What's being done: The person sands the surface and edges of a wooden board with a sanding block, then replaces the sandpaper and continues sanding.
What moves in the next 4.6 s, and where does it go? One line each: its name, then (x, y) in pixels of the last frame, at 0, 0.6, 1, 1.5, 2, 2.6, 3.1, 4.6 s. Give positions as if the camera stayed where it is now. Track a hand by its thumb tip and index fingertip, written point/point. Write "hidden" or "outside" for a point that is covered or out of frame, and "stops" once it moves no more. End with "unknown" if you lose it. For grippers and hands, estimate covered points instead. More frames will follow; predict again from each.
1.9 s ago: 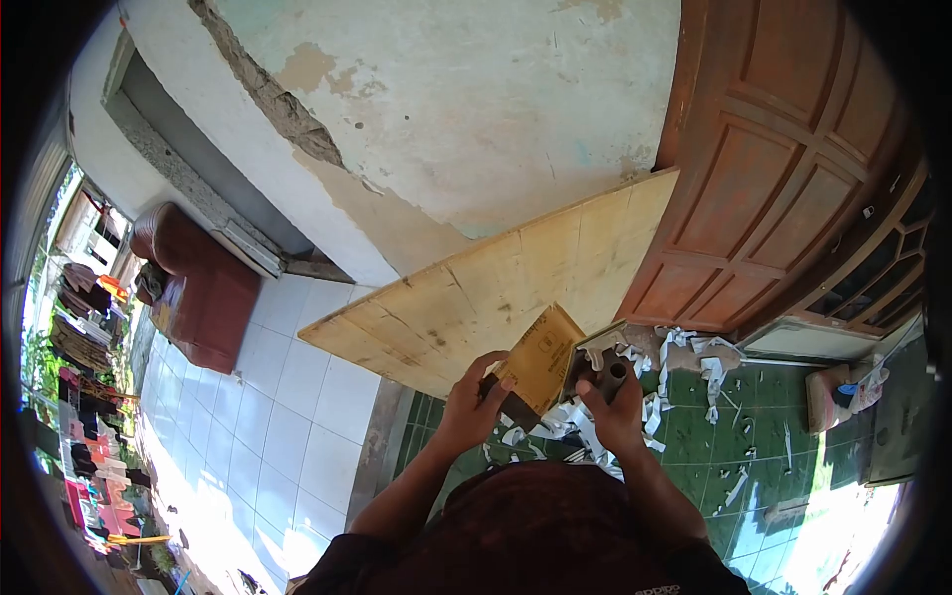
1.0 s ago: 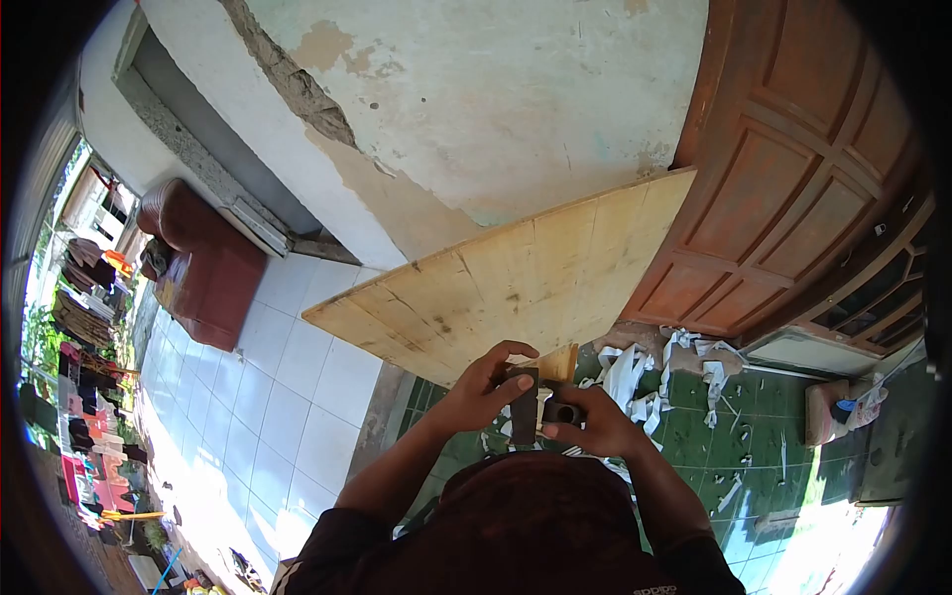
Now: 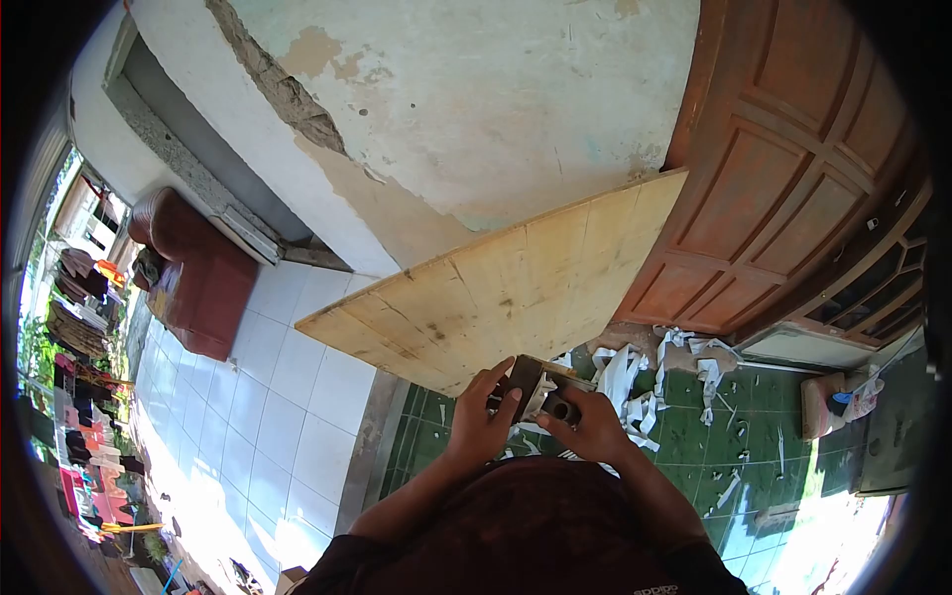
black sanding block: (555, 402) (564, 396) (564, 396) (565, 397) (565, 392) (570, 394) (573, 381) (543, 348)
sandpaper sheet with yellow backing: (525, 382) (539, 376) (540, 374) (539, 373) (546, 371) (554, 371) (561, 375) hidden
left hand: (516, 392)/(511, 362) (520, 399)/(527, 366) (520, 397)/(529, 363) (518, 394)/(525, 364) (528, 392)/(532, 367) (538, 388)/(546, 365) (565, 404)/(571, 385) (514, 382)/(510, 382)
right hand: (540, 422)/(559, 410) (550, 407)/(564, 401) (551, 405)/(559, 407) (551, 404)/(562, 406) (549, 406)/(571, 405) (557, 406)/(572, 400) (604, 346)/(586, 379) (575, 355)/(592, 341)

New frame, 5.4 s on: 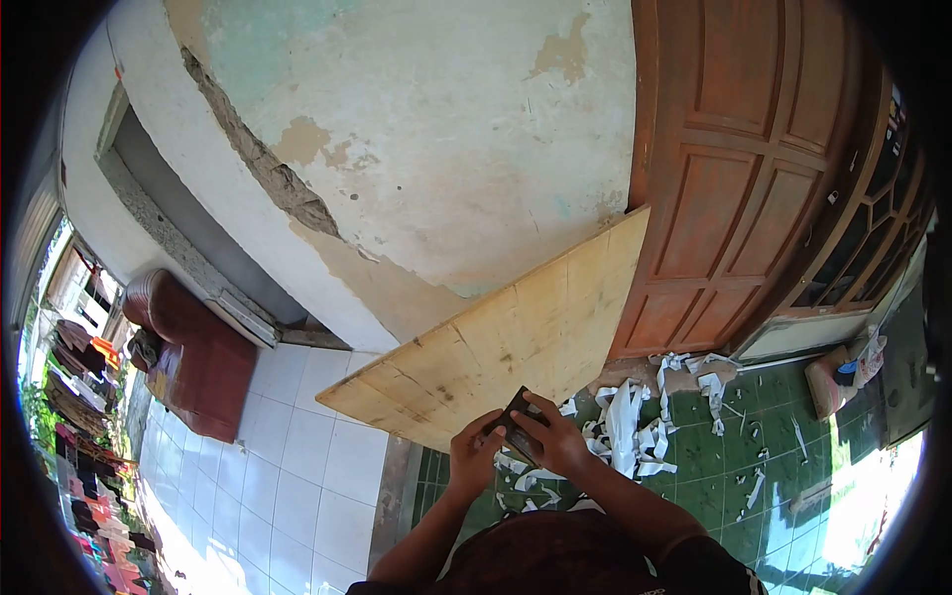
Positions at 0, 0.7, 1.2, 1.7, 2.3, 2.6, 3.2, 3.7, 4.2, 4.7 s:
black sanding block: (521, 427) (470, 373) (527, 311) (538, 304) (597, 301) (618, 261) (611, 304) (613, 302) (613, 287) (580, 278)
left hand: (503, 430)/(498, 414) (336, 421)/(307, 413) (315, 397)/(331, 390) (314, 389)/(323, 383) (301, 381)/(306, 371) (293, 365)/(296, 353) (299, 348)/(294, 339) (286, 339)/(275, 326) (289, 339)/(277, 329) (300, 341)/(287, 331)
right hand: (527, 436)/(515, 413) (480, 363)/(486, 348) (542, 301)/(553, 293) (552, 299)/(558, 290) (601, 299)/(604, 288) (626, 262)/(627, 251) (618, 300)/(619, 294) (621, 292)/(623, 286) (622, 275)/(625, 268) (590, 267)/(592, 259)

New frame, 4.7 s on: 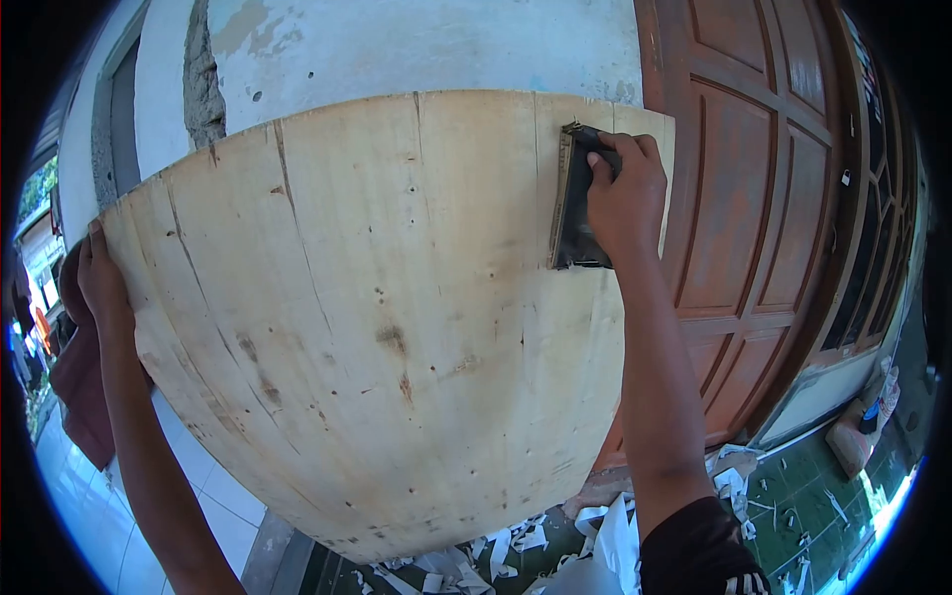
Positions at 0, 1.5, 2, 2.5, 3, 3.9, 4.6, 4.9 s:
black sanding block: (583, 198) (377, 356) (404, 417) (426, 420) (398, 396) (268, 256) (298, 411) (211, 263)
left hand: (94, 223)/(99, 227) (100, 229)/(110, 227) (101, 229)/(110, 227) (98, 234)/(106, 229) (120, 243)/(116, 234) (353, 460)/(327, 435) outside/(483, 583) (447, 592)/(443, 579)
right hand: (601, 161)/(604, 147) (383, 344)/(372, 318) (408, 433)/(384, 413) (429, 424)/(418, 406) (395, 405)/(382, 385) (256, 224)/(251, 203) (287, 423)/(273, 406) (187, 223)/(186, 211)

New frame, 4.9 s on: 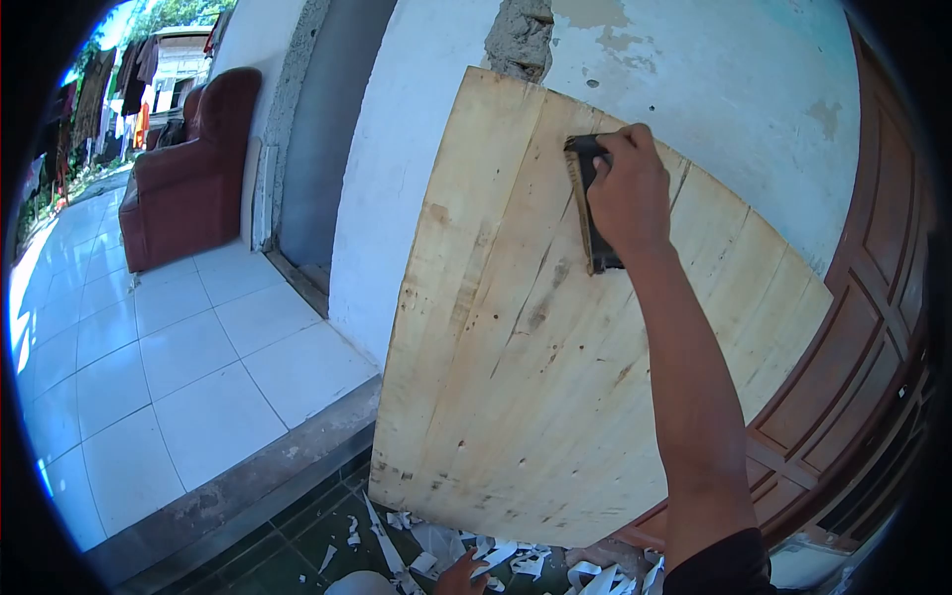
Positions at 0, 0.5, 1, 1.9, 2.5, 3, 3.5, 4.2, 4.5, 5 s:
black sanding block: (598, 204) (520, 295) (482, 340) (467, 218) (455, 231) (533, 208) (615, 285) (689, 370) (720, 361) (697, 433)
left hand: (490, 576)/(485, 564) (470, 588)/(468, 573) (455, 582)/(453, 571) (448, 575)/(446, 563) (462, 580)/(461, 567) (446, 578)/(445, 568) unknown
right hand: (602, 158)/(601, 148) (501, 294)/(503, 276) (455, 351)/(454, 337) (457, 218)/(460, 214) (411, 222)/(423, 223) (528, 211)/(531, 201) unknown

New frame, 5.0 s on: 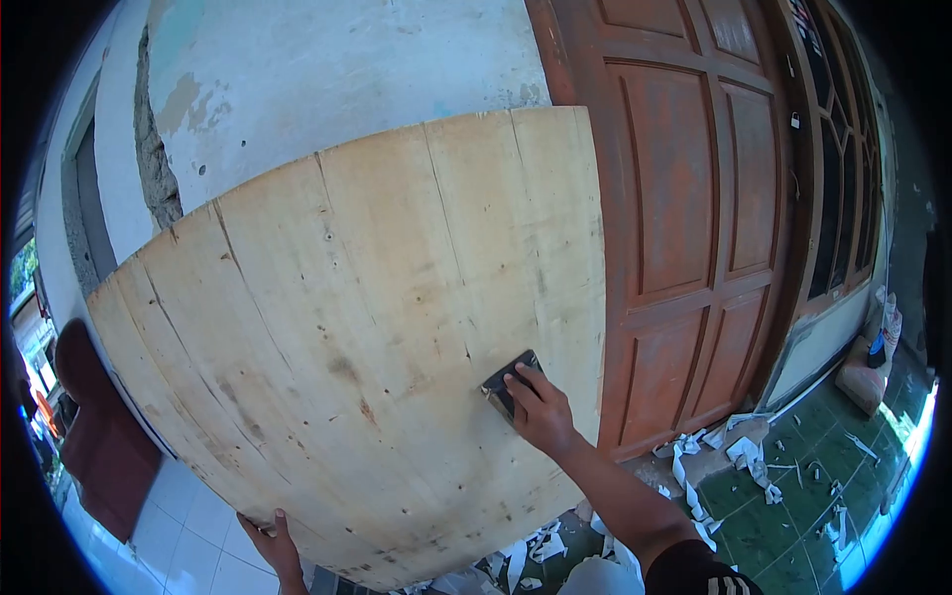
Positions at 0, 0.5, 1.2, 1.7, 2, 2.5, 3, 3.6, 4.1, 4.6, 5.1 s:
black sanding block: (516, 388) (578, 353) (594, 315) (604, 304) (604, 323) (600, 310) (577, 343) (532, 360) (289, 238) (331, 240) (455, 224)
right hand: (516, 384)/(513, 370) (584, 325)/(585, 312) (598, 293)/(599, 278) (608, 289)/(606, 276) (608, 298)/(608, 285) (604, 280)/(603, 266) (583, 313)/(581, 300) (542, 333)/(539, 318) (298, 208)/(296, 194) (335, 201)/(333, 189) (449, 191)/(447, 173)

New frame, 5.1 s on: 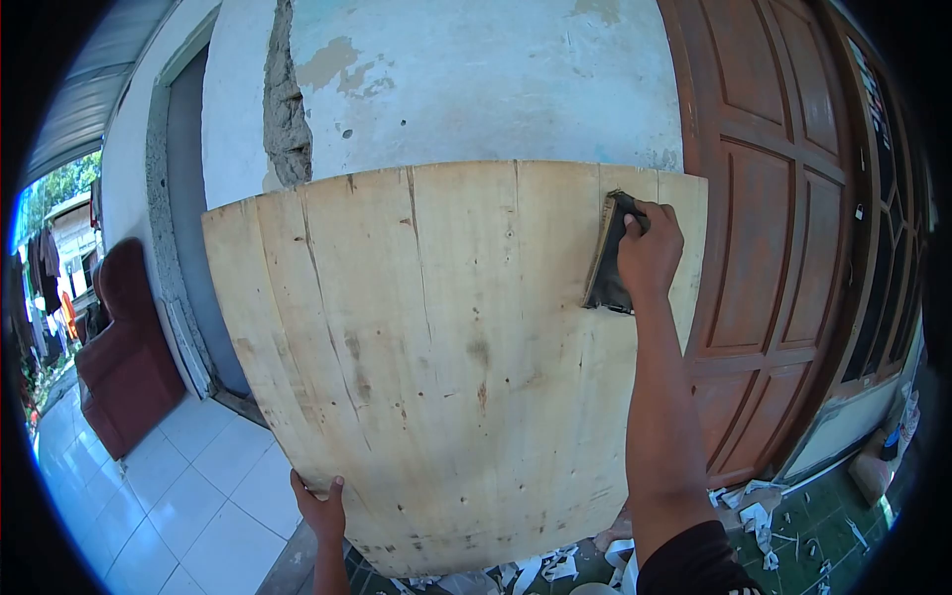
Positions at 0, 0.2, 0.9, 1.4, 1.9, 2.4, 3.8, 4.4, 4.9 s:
black sanding block: (613, 253) (426, 389) (516, 412) (573, 460) (590, 443) (595, 433) (592, 396) (573, 494) (572, 493)
left hand: (339, 482)/(297, 466) (338, 483)/(298, 466) (335, 484)/(298, 467) (335, 481)/(297, 465) (336, 483)/(295, 469) (336, 483)/(296, 469) (336, 479)/(295, 465) (514, 479)/(510, 482) (578, 415)/(582, 423)
right hand: (614, 226)/(615, 211) (421, 387)/(411, 357) (510, 421)/(497, 396) (571, 461)/(568, 446) (592, 434)/(593, 420) (597, 429)/(599, 414) (596, 402)/(598, 386) (572, 493)/(573, 483) (570, 493)/(572, 483)

